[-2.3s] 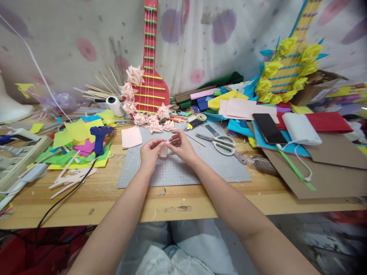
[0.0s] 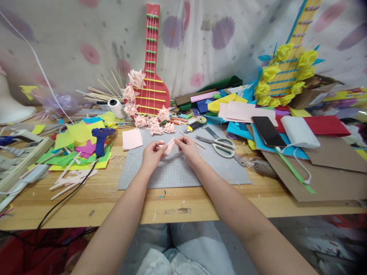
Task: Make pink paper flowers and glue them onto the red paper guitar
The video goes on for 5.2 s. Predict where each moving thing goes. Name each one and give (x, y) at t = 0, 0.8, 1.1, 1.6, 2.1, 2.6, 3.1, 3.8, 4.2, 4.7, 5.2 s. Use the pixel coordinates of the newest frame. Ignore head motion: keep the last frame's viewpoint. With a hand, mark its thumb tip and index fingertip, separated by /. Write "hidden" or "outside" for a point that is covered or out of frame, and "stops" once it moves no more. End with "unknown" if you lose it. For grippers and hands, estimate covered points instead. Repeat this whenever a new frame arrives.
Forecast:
white-handled scissors: (219, 146) (218, 145) (220, 146) (189, 144) (172, 150) (171, 150) (162, 146) (174, 139) (182, 135) (185, 145) (177, 148)
pink paper piece: (169, 147) (157, 142) (157, 143) (157, 143) (156, 142) (155, 142) (146, 140) (162, 147) (164, 141) (159, 138) (157, 133)
left hand: (170, 145)/(165, 144) (157, 139)/(154, 141) (156, 139)/(154, 140) (158, 140)/(156, 140) (155, 141)/(154, 140) (155, 142)/(152, 141) (147, 141)/(143, 138) (171, 153)/(166, 153) (167, 142)/(167, 143) (163, 137)/(160, 139) (160, 133)/(157, 133)
right hand: (174, 139)/(176, 142) (222, 143)/(219, 139) (222, 148)/(219, 144) (181, 150)/(186, 148) (162, 152)/(173, 160) (163, 153)/(175, 159) (155, 150)/(168, 154) (168, 153)/(172, 146) (167, 141)/(175, 138) (174, 137)/(175, 147) (166, 143)/(170, 154)

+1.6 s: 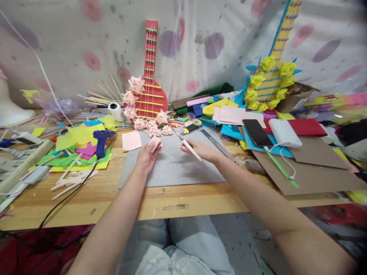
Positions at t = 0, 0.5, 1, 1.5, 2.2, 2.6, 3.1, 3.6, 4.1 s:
white-handled scissors: (186, 144) (170, 149) (169, 149) (161, 146) (172, 139) (179, 136) (182, 144) (174, 147) (173, 147)
pink paper piece: (155, 144) (155, 143) (154, 143) (146, 142) (161, 147) (162, 142) (157, 139) (156, 135) (154, 136)
left hand: (156, 141)/(155, 141) (154, 142)/(153, 141) (154, 143)/(151, 142) (146, 142)/(143, 140) (169, 153)/(165, 154) (165, 143)/(165, 144) (162, 139)/(159, 141) (158, 134)/(156, 135) (156, 137)/(155, 137)
right hand: (178, 150)/(183, 149) (161, 152)/(171, 160) (161, 153)/(172, 159) (154, 150)/(167, 154) (166, 153)/(170, 147) (165, 142)/(173, 139) (171, 138)/(173, 148) (164, 144)/(168, 154) (163, 144)/(168, 155)

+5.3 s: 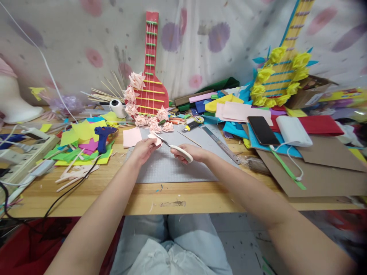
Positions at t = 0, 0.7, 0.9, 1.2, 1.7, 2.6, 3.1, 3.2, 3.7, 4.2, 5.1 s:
white-handled scissors: (177, 150) (179, 149) (179, 149) (179, 150) (192, 143) (180, 141) (184, 136) (185, 136) (184, 145) (177, 145) (181, 148)
pink paper piece: (155, 140) (160, 140) (161, 140) (160, 141) (172, 142) (171, 142) (172, 137) (172, 137) (156, 131) (160, 133) (160, 137)
left hand: (158, 139)/(157, 140) (165, 140)/(163, 141) (165, 140)/(163, 141) (164, 141)/(163, 141) (176, 142)/(174, 142) (173, 145)/(173, 142) (175, 138)/(171, 141) (176, 139)/(173, 141) (158, 131)/(156, 132) (162, 135)/(161, 134) (161, 138)/(161, 137)
right hand: (169, 151)/(177, 157) (171, 152)/(178, 156) (171, 152)/(179, 156) (171, 151)/(180, 156) (183, 137)/(187, 148) (172, 146)/(173, 145) (171, 139)/(179, 138) (171, 140)/(179, 138) (176, 146)/(179, 153) (170, 143)/(174, 152) (173, 150)/(181, 154)

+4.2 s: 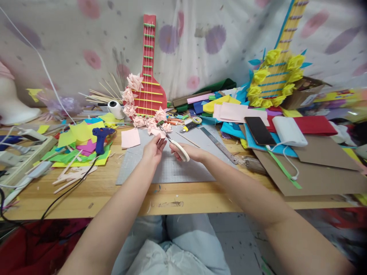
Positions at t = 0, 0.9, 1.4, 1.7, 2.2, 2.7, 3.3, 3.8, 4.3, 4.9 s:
white-handled scissors: (175, 146) (179, 149) (180, 150) (181, 151) (187, 150) (185, 150) (186, 149) (186, 150) (187, 150) (193, 149)
pink paper piece: (158, 134) (159, 138) (159, 139) (160, 141) (162, 140) (166, 141) (167, 141) (167, 142) (167, 143) (149, 134)
left hand: (161, 136)/(159, 135) (160, 139)/(159, 138) (160, 141)/(161, 140) (161, 143)/(161, 141) (166, 142)/(163, 144) (168, 142)/(167, 141) (169, 142)/(169, 142) (169, 143)/(169, 143) (168, 144)/(169, 144) (147, 134)/(146, 133)
right hand: (168, 144)/(172, 153) (171, 151)/(179, 155) (173, 155)/(183, 156) (174, 157)/(184, 157) (182, 151)/(185, 160) (178, 153)/(184, 159) (180, 151)/(183, 158) (179, 152)/(187, 157) (179, 154)/(188, 156) (184, 152)/(192, 161)

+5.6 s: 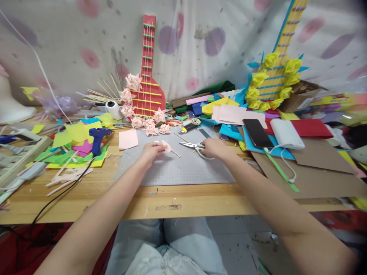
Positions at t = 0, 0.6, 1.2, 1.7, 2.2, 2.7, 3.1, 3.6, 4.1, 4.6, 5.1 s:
pink paper piece: (166, 146) (173, 142) (178, 143) (178, 143) (171, 144) (163, 145) (166, 143) (172, 139) (171, 141) stops
pink paper rose: (151, 131) (151, 131) (151, 131) (151, 131) (151, 131) (151, 131) (151, 131) (152, 129) (158, 138) (164, 149) (160, 146)
thin pink paper scraps: (175, 154) (175, 154) (175, 156) (153, 150) (107, 157) hidden hidden hidden hidden hidden hidden
left hand: (169, 146)/(166, 148) (176, 144)/(174, 145) (172, 154)/(173, 155) (151, 151)/(152, 151) (102, 157)/(103, 154) (102, 145)/(99, 140) (145, 137)/(143, 127) (157, 134)/(156, 125) (151, 145)/(143, 140) (167, 143)/(158, 140) (152, 141)/(149, 138)
right hand: (201, 150)/(204, 149) (174, 145)/(176, 139) (180, 145)/(184, 141) (179, 145)/(183, 141) (173, 147)/(176, 142) (167, 148)/(168, 142) (169, 145)/(169, 141) (174, 141)/(175, 137) (174, 143)/(173, 140) stops

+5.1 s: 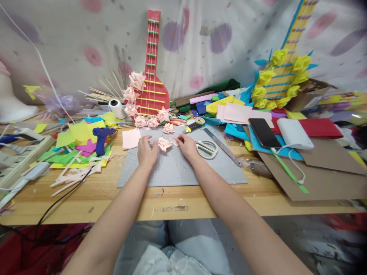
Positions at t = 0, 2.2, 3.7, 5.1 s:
blue hot glue gun: (102, 137) (127, 124) (203, 133) (196, 136)
pink paper piece: (175, 142) (167, 137) (176, 143) (174, 143)
left hand: (156, 140)/(153, 137) (125, 137)/(120, 135) (174, 142)/(173, 140) (157, 138)/(157, 138)
right hand: (177, 140)/(176, 141) (164, 137)/(167, 142) (193, 131)/(195, 133) (187, 142)/(186, 140)

